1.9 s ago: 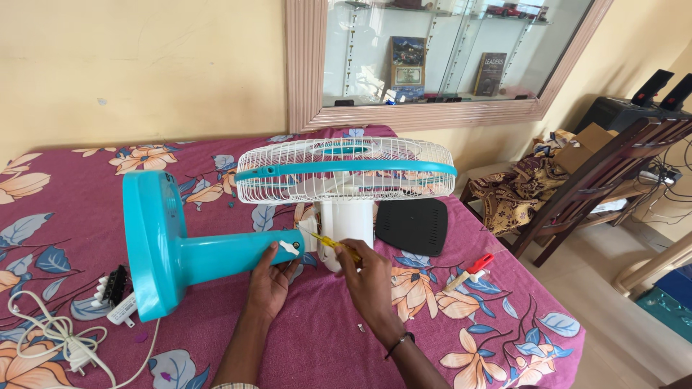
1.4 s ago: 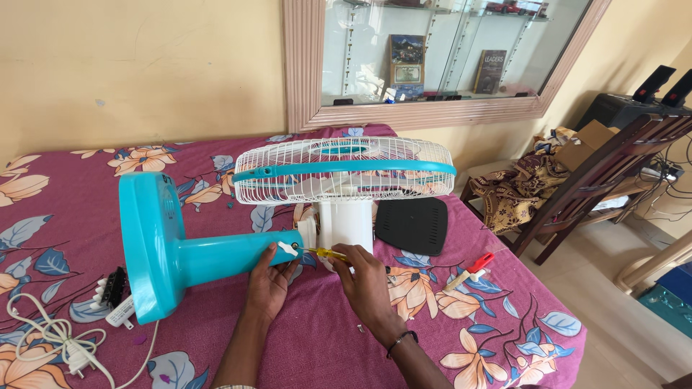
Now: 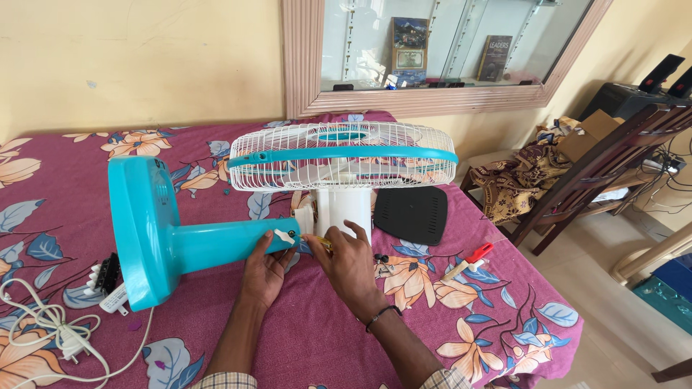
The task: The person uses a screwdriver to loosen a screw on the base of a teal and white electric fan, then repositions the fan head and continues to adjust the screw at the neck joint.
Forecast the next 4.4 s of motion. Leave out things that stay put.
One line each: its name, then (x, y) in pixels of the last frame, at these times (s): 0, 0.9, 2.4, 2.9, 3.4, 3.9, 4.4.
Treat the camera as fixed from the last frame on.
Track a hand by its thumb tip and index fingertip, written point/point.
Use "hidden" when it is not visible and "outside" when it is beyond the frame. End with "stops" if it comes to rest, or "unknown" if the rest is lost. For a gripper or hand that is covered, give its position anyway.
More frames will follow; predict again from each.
yellow-handled screwdriver: (322, 243) (326, 234) (315, 238) (328, 234) (321, 240) (320, 239) (311, 235)
right hand: (306, 241)/(325, 248) (327, 239)/(336, 223) (307, 243)/(322, 243) (330, 236)/(333, 227) (325, 245)/(327, 233) (328, 246)/(327, 227) (315, 240)/(304, 217)

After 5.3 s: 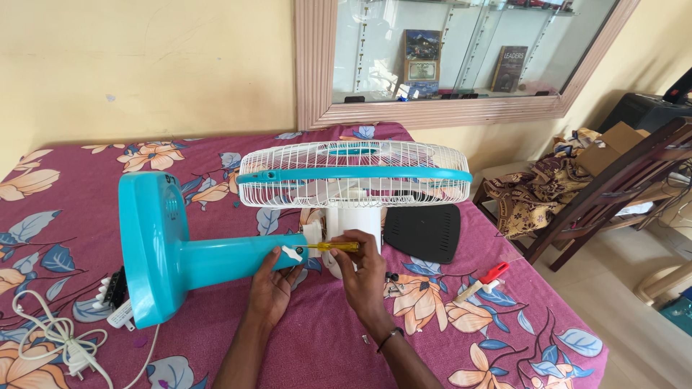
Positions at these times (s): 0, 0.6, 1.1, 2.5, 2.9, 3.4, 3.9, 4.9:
right hand: (335, 250)/(344, 234) (339, 252)/(343, 231) (329, 260)/(327, 241) (333, 248)/(342, 234) (330, 253)/(332, 229) (317, 255)/(335, 252) (322, 255)/(328, 244) (325, 254)/(331, 244)

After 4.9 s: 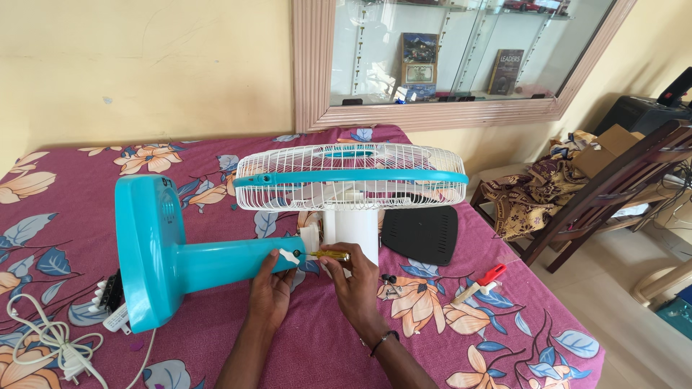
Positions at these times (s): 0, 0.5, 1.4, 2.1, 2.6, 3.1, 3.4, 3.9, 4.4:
yellow-handled screwdriver: (329, 255) (327, 256) (319, 256) (326, 257) (326, 253) (324, 256) (324, 255) (321, 253) (314, 244)
right hand: (324, 257)/(329, 246) (321, 259)/(328, 247) (320, 262)/(320, 244) (319, 258)/(332, 254) (322, 256)/(332, 246) (319, 260)/(329, 250) (318, 261)/(330, 232) (326, 259)/(326, 231) (301, 249)/(311, 243)

